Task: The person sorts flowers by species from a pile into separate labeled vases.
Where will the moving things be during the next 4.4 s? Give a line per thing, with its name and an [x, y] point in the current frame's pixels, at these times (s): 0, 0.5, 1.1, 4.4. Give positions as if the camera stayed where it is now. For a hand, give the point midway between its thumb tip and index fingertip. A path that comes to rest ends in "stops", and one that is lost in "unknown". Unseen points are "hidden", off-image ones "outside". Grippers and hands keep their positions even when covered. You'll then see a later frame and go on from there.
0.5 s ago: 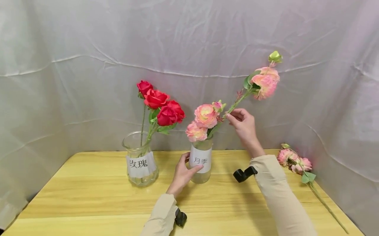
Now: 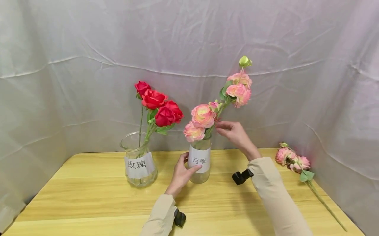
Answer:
pink flower stem with green bud: [301, 169] [301, 169] [301, 169] [291, 164]
right hand: [217, 127] [227, 143] [261, 152] [292, 182]

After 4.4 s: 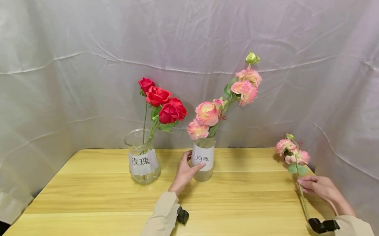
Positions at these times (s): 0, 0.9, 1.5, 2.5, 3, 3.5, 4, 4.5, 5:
pink flower stem with green bud: [297, 164] [297, 142] [298, 134] [296, 108] [289, 95] [276, 101] [267, 108] [256, 110] [244, 111]
right hand: [298, 182] [288, 162] [283, 150] [270, 126] [254, 113] [241, 116] [232, 123] [225, 127] [218, 130]

